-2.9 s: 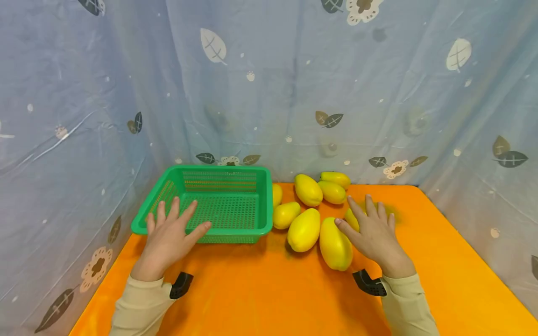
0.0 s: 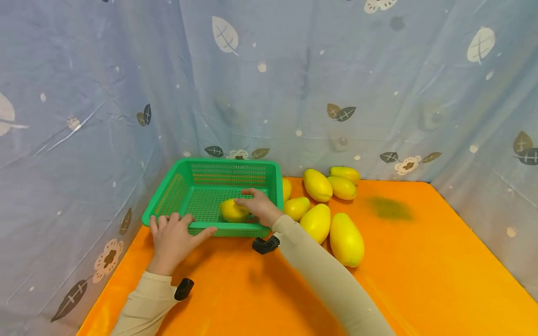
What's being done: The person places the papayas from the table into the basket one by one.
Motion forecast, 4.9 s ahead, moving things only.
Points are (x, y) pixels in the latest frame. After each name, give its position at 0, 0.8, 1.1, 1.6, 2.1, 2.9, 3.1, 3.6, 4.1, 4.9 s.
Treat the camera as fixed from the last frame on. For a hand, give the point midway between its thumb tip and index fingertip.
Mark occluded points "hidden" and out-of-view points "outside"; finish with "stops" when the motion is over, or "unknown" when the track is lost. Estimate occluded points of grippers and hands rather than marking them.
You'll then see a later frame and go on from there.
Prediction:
small yellow papaya: (234, 210) (187, 197) stops
large yellow papaya: (346, 240) (346, 240) (346, 240) (346, 240) (346, 238) (356, 231) (357, 218) (256, 176) (240, 207) (213, 210)
right hand: (238, 195) (333, 165) (390, 179) (385, 192) (349, 220) (359, 215) (363, 199) (267, 159) (245, 195) (278, 173)

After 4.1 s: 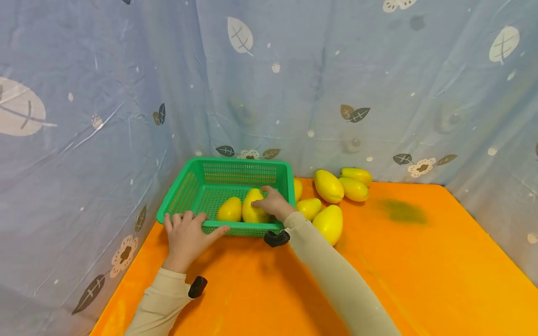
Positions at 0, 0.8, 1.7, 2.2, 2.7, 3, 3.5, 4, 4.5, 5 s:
large yellow papaya: (255, 207) (233, 210) stops
large yellow papaya: (328, 225) (328, 225) (328, 225) (328, 225) (330, 226) (333, 225) (310, 171) (260, 202) (243, 208) (255, 214)
right hand: (256, 195) (291, 174) (383, 187) (354, 200) (334, 208) (339, 206) (315, 150) (262, 184) (251, 197) (294, 162)

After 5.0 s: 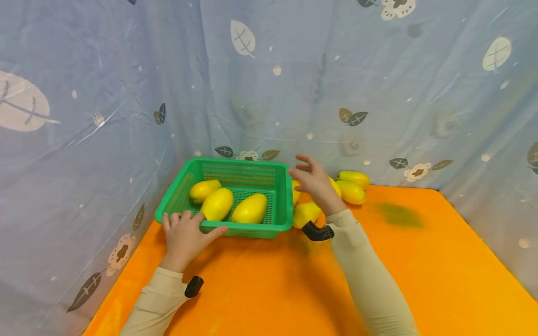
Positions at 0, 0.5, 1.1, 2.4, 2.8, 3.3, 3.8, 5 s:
small yellow papaya: (306, 214) (306, 214) (306, 214) (315, 207) (289, 170) (249, 191) (257, 187) (257, 187)
right hand: (293, 163) (359, 180) (346, 189) (319, 196) (293, 160) (254, 183) (254, 184) (356, 175)

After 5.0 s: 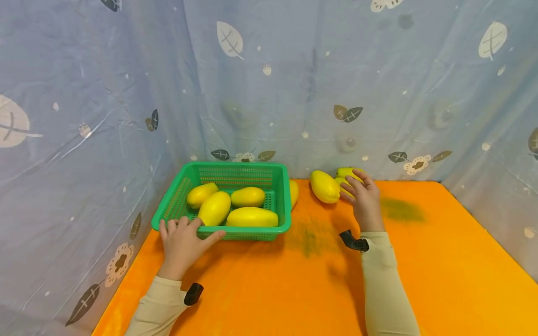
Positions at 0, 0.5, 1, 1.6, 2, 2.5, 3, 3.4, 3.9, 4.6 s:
small yellow papaya: (293, 192) (293, 192) (293, 190) (297, 191) (288, 162) (248, 190) (241, 198) stops
right hand: (353, 173) (315, 178) (290, 186) (301, 181) (292, 152) (251, 179) (250, 185) (290, 167) (368, 177) (354, 181)

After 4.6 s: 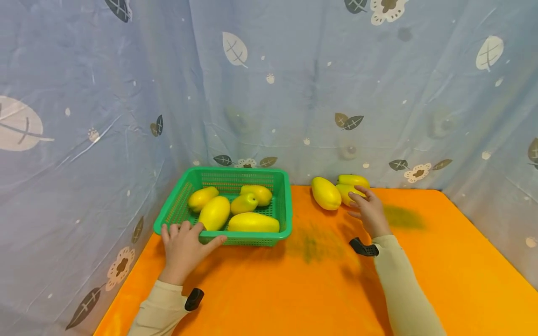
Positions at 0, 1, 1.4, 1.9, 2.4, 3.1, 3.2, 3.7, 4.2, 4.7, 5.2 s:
large yellow papaya: (326, 193) (319, 188) (288, 173) (262, 189) (267, 194) stops
small yellow papaya: (347, 194) (347, 194) (347, 194) (347, 194) (347, 194) (347, 194) (347, 194) (347, 194) (348, 196) (344, 189) (267, 164)
right hand: (355, 188) (326, 180) (294, 165) (265, 182) (272, 178) (375, 185) (379, 189) (376, 190) (360, 190) (353, 184) (279, 158)

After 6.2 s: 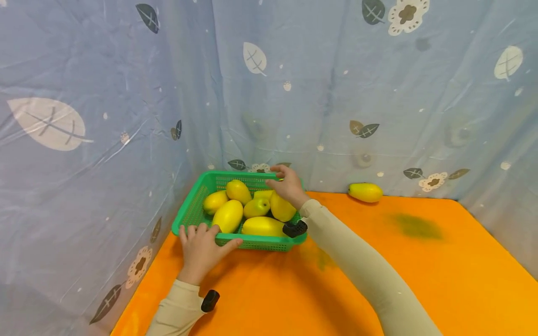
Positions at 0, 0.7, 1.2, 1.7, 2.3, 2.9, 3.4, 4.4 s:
small yellow-green papaya: (365, 192) (365, 192) (365, 192) (365, 189) (363, 189) (357, 192) (336, 181) (237, 213)
right hand: (269, 174) (350, 168) (391, 187) (384, 184) (376, 184) (369, 188) (347, 173) (263, 191)

